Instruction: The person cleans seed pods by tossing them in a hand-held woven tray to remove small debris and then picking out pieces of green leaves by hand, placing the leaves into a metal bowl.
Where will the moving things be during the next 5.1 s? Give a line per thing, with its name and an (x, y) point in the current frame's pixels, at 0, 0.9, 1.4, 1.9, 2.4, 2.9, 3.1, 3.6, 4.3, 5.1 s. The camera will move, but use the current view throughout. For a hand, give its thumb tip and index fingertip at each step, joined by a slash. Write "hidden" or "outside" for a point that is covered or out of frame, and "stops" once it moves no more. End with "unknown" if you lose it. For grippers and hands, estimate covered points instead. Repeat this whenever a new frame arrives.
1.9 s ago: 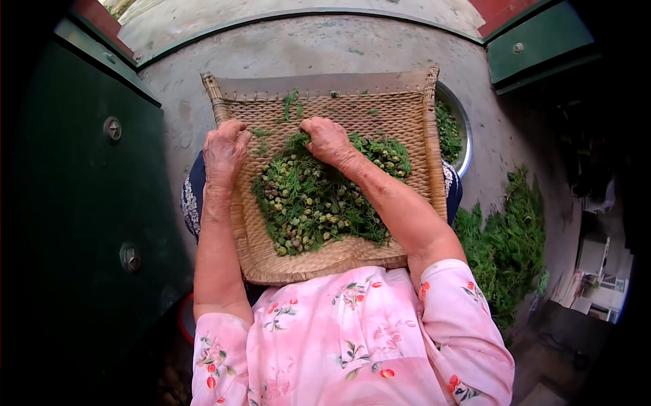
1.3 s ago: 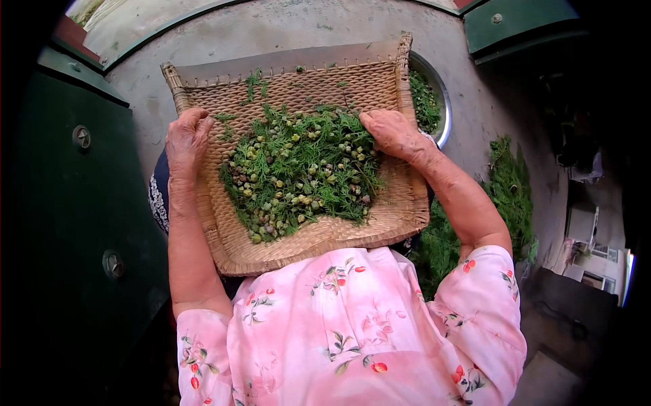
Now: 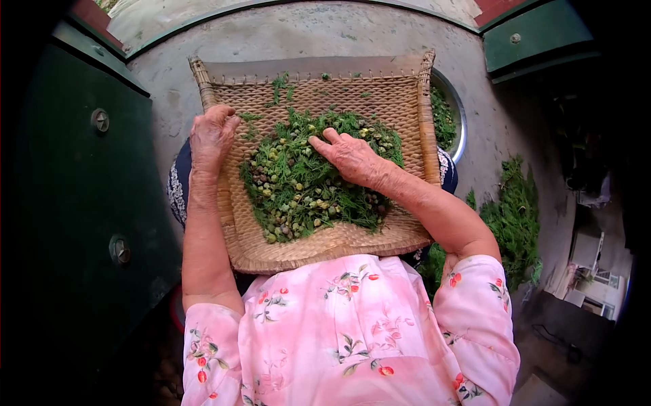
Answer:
woven wicker tray: (318, 165) (321, 162) (320, 162) (314, 155) (294, 155) (282, 154) (281, 155) (274, 156) (271, 161) (296, 148)
handful of green leaves: (331, 159) (346, 112) (308, 168) (363, 138) (480, 146) (399, 132) hidden hidden hidden hidden
left hand: (235, 117)/(230, 110) (237, 116)/(232, 109) (235, 116)/(231, 109) (210, 125)/(198, 99) (198, 138)/(187, 105) (199, 141)/(181, 109) (202, 142)/(183, 110) (200, 146)/(179, 111) (197, 151)/(174, 119) (205, 155)/(179, 126)
right hand: (343, 160)/(317, 143) (348, 121)/(349, 104) (317, 181)/(311, 155) (364, 158)/(364, 133) (473, 138)/(476, 135) (411, 125)/(407, 127) (402, 102)/(405, 99) (404, 137)/(402, 139) (415, 120)/(416, 123) (436, 146)/(435, 145)

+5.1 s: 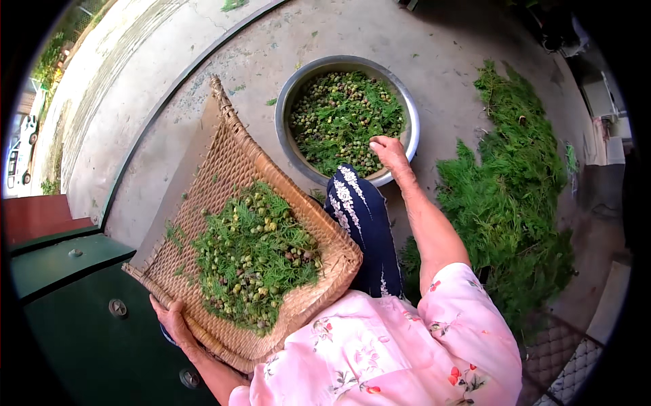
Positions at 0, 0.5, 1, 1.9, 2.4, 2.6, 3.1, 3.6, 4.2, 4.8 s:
woven wicker tray: (240, 244) (231, 265) (238, 262) (238, 268) (240, 266) (238, 265) (240, 264) (239, 264) (236, 267) (230, 270)
small tuft of green leaves: hidden hidden hidden (237, 286) (322, 124) hidden hidden hidden hidden hidden
bunch of green leaves: hidden hidden hidden hidden hidden hidden (261, 241) (262, 204) (258, 231) (226, 244)
left hand: (177, 302)/(153, 289) (180, 298)/(160, 274) (175, 294)/(155, 267) stops
right hand: (369, 145)/(369, 141) (321, 220)/(299, 184) (296, 248)/(299, 233) (235, 292)/(235, 286) (327, 135)/(323, 107) (289, 194)/(275, 166) (265, 242)/(253, 235) (271, 201)/(258, 195) (264, 230)/(245, 220) (232, 244)/(218, 238)

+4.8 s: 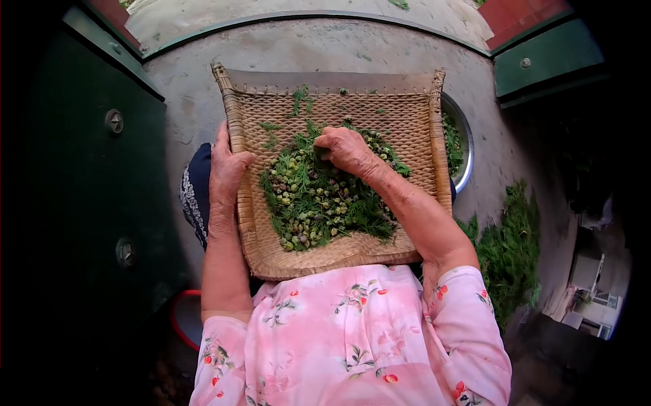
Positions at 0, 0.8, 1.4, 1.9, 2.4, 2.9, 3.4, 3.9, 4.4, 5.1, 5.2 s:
bunch of green leaves: (320, 153) (264, 139) (462, 114) hidden hidden hidden hidden hidden hidden hidden hidden
small tuft of green leaves: hidden hidden hidden (352, 130) (329, 149) (307, 172) (343, 137) (382, 104) (457, 127) hidden hidden
right hand: (328, 157)/(318, 143) (274, 144)/(271, 131) (462, 118)/(467, 106) (355, 136)/(350, 130) (329, 159)/(331, 153) (311, 176)/(307, 168) (341, 138)/(347, 134) (378, 108)/(375, 105) (455, 132)/(461, 116) (345, 165)/(350, 160) (346, 163)/(351, 159)

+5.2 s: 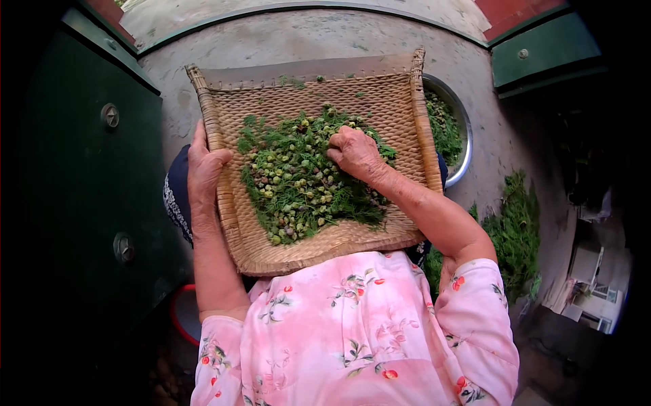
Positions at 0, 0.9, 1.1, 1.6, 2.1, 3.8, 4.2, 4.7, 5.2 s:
bunch of green leaves: hidden hidden (301, 187) (325, 166) (311, 186) (342, 203) (319, 184) (320, 159) (350, 149)
left hand: (227, 151)/(218, 114) (225, 150)/(217, 115) (225, 150)/(217, 116) (226, 151)/(215, 115) (226, 148)/(214, 113) (274, 172)/(272, 155) (267, 158)/(264, 143) (267, 158)/(263, 144) (264, 150)/(259, 137)
right hand: (331, 153)/(336, 149) (349, 107)/(342, 102) (313, 188)/(304, 183) (328, 168)/(329, 164) (318, 181)/(313, 175) (362, 217)/(345, 208) (325, 190)/(322, 182) (324, 168)/(326, 157) (354, 162)/(356, 151)

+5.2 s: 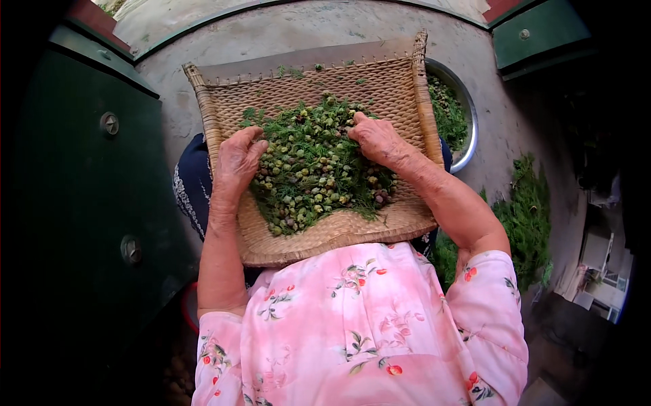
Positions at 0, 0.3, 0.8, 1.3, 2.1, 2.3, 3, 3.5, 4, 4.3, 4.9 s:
bunch of green leaves: (352, 137) (305, 130) (292, 128) (292, 104) (474, 109) hidden hidden hidden hidden hidden hidden
green leafy sprig: hidden hidden hidden hidden hidden hidden hidden hidden (371, 167) (433, 47) hidden
left hand: (264, 141)/(259, 129) (258, 133)/(254, 123) (236, 122)/(235, 115) (236, 125)/(237, 117) (261, 129)/(256, 116) (300, 146)/(301, 120) (286, 159)/(289, 138) (345, 188)/(346, 163) (360, 175)/(363, 165) (271, 183)/(258, 132) (310, 153)/(302, 109)
right hand: (356, 150)/(358, 138) (316, 136)/(317, 123) (297, 125)/(290, 118) (285, 110)/(286, 95) (467, 105)/(471, 97) (464, 115)/(476, 104) (405, 125)/(405, 102) (403, 125)/(403, 101) (385, 174)/(385, 171) (464, 125)/(456, 122) (411, 143)/(414, 125)

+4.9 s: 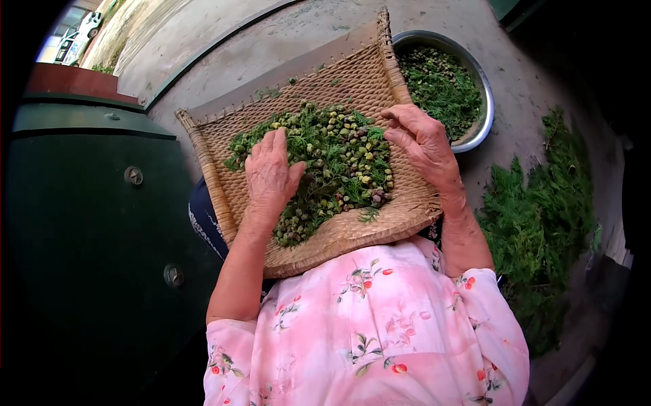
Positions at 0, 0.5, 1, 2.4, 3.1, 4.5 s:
clump of green leaves: (320, 167) (321, 164) (274, 157) (312, 157) (300, 182) (320, 153)
left hand: (300, 166)/(279, 128) (348, 201)/(359, 172) (265, 167)/(260, 153) (296, 168)/(301, 146) (283, 188)/(290, 180) (319, 157)/(310, 143)
right hand: (386, 132)/(385, 112) (380, 139)/(378, 121) (382, 140)/(379, 123) (382, 141)/(379, 123) (381, 140)/(378, 122) (317, 121)/(311, 133)

